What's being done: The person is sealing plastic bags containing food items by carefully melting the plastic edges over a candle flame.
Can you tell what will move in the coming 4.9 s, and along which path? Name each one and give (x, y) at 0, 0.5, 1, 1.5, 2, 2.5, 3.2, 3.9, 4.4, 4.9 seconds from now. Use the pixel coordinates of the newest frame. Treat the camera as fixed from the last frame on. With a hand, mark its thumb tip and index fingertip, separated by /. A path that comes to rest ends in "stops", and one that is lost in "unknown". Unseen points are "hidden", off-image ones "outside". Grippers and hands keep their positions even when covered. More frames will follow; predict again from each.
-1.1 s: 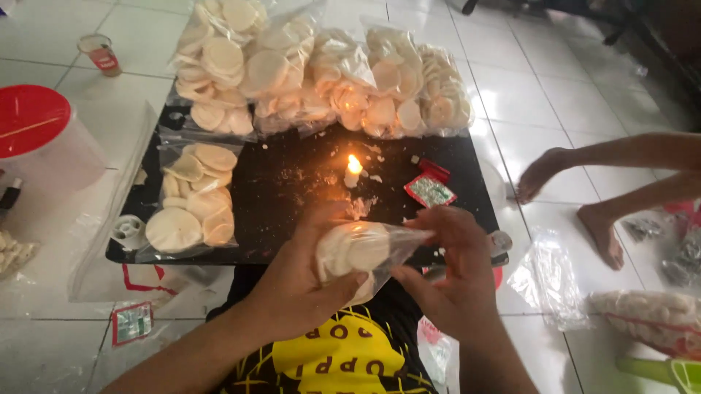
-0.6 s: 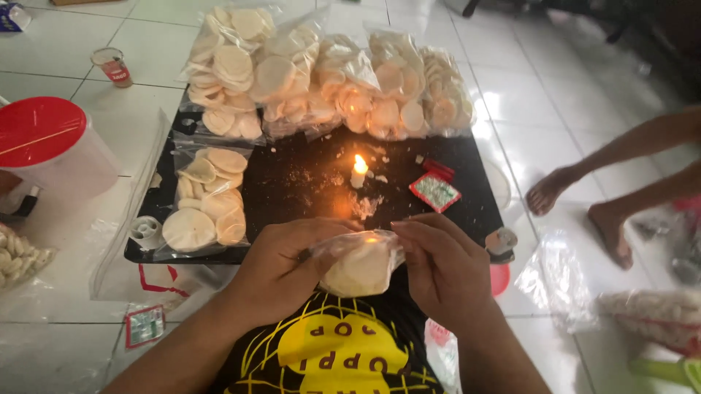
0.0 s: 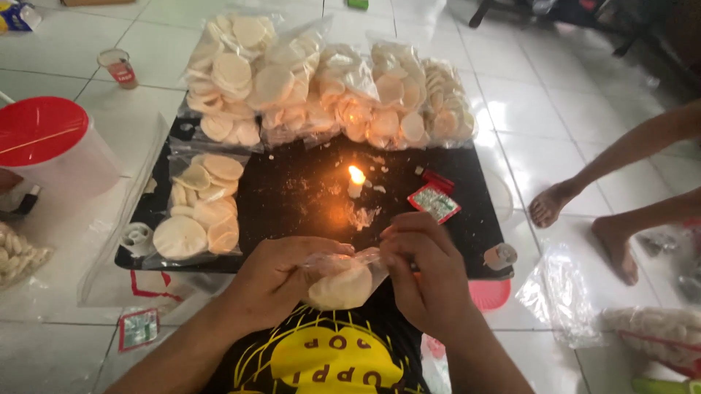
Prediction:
small clear plastic bag of round white crackers: (343, 280) (339, 270) (349, 273) (345, 275) (348, 280) (355, 294) (354, 272) (351, 276) (344, 273) (340, 270)
left hand: (320, 274)/(344, 255) (314, 231)/(343, 238) (344, 270)/(357, 230) (328, 256)/(350, 254) (336, 255)/(358, 259) (344, 277)/(359, 272) (329, 259)/(347, 244) (307, 265)/(332, 258) (303, 263)/(309, 266) (304, 262)/(308, 268)
right hand: (389, 258)/(385, 249) (355, 283)/(369, 243) (389, 255)/(368, 248) (358, 262)/(356, 260) (352, 274)/(368, 281) (370, 297)/(375, 294) (392, 280)/(390, 260) (385, 277)/(387, 276) (391, 277)/(387, 280) (391, 267)/(388, 279)

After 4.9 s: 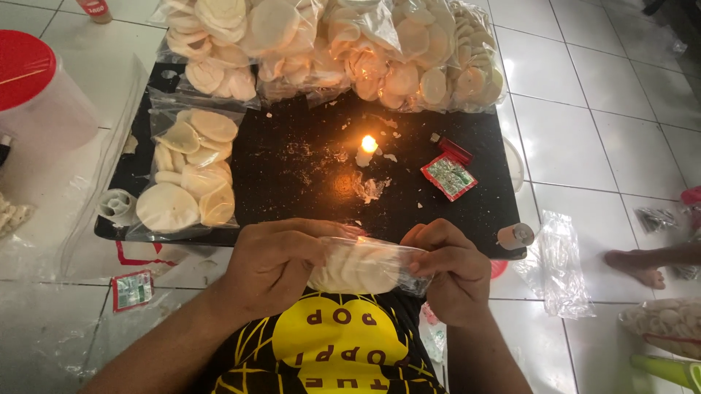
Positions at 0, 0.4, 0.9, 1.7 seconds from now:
left hand: (319, 256)/(325, 265) (315, 256)/(324, 259) (304, 240)/(333, 249) (347, 296)/(347, 225)
right hand: (414, 261)/(413, 277) (420, 261)/(414, 273) (423, 246)/(394, 253) (401, 274)/(411, 259)

